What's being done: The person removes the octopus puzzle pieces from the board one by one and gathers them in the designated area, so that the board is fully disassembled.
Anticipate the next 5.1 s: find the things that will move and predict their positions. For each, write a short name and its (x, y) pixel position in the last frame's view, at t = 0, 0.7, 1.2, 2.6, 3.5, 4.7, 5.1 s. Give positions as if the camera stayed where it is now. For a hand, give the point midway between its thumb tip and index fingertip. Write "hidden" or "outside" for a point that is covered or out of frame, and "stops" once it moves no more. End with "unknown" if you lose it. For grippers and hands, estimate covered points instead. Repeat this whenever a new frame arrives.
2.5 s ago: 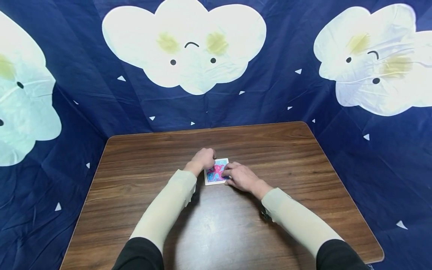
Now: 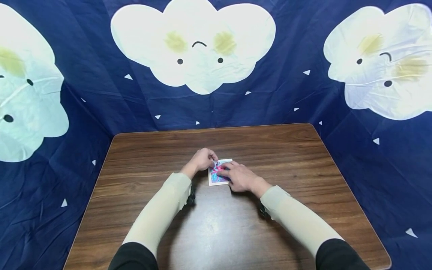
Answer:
blue and pink corner puzzle piece: (215, 164) (214, 164) (201, 161) (150, 165) stops
left hand: (209, 164) (205, 163) (194, 160) (141, 163) (138, 166) (189, 157) (207, 161)

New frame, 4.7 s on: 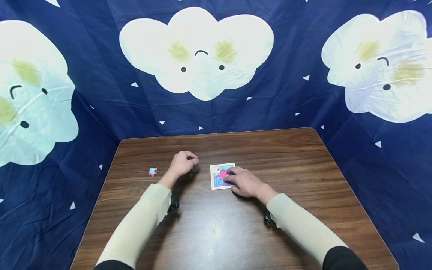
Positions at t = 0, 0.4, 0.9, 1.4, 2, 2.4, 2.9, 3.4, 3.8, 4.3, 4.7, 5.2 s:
light blue edge puzzle piece: (223, 168) (223, 168) (223, 168) (223, 168) (224, 167) (223, 165) (214, 164) (196, 163) (180, 163) (171, 165) (169, 168) (169, 168)
left hand: (192, 161) (210, 165) (214, 171) (213, 171) (214, 167) (213, 165) (204, 163) (185, 162) (170, 162) (160, 166) (158, 167) (157, 168)

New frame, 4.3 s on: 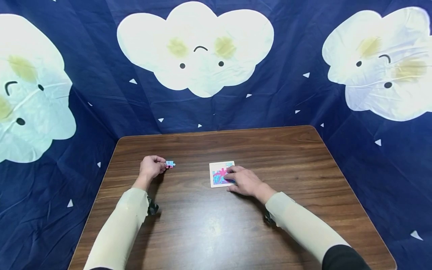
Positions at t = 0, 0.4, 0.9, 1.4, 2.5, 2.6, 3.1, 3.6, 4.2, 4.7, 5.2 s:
left hand: (159, 164) (156, 165) (155, 166) (156, 165) (210, 164) (213, 165) (217, 168) (219, 170) (220, 170) (221, 169) (223, 166)

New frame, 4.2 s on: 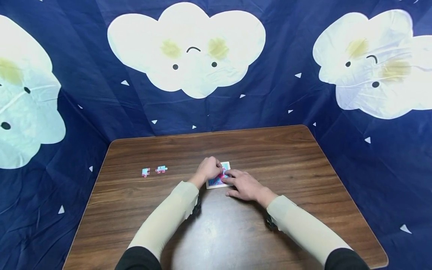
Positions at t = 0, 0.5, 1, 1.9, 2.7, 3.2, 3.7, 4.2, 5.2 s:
light blue corner puzzle piece: (225, 166) (226, 166) (227, 165) (217, 163) (193, 161) (182, 162) (178, 164) stops
left hand: (215, 171) (216, 170) (218, 167) (209, 162) (185, 159) (173, 160) (169, 163) (168, 164) (178, 165)

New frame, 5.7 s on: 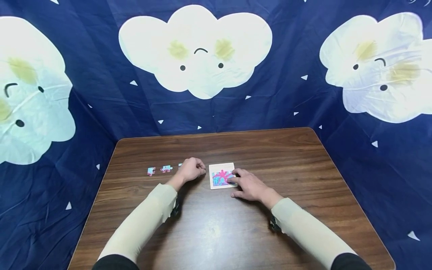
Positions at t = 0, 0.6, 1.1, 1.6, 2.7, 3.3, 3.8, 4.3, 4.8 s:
pink tentacle edge puzzle piece: (216, 176) (216, 176) (216, 176) (216, 176) (216, 175) (216, 174) (211, 173) (195, 174) (173, 174)
left hand: (198, 171) (207, 174) (208, 175) (207, 175) (207, 174) (205, 173) (200, 172) (186, 172) (162, 172)

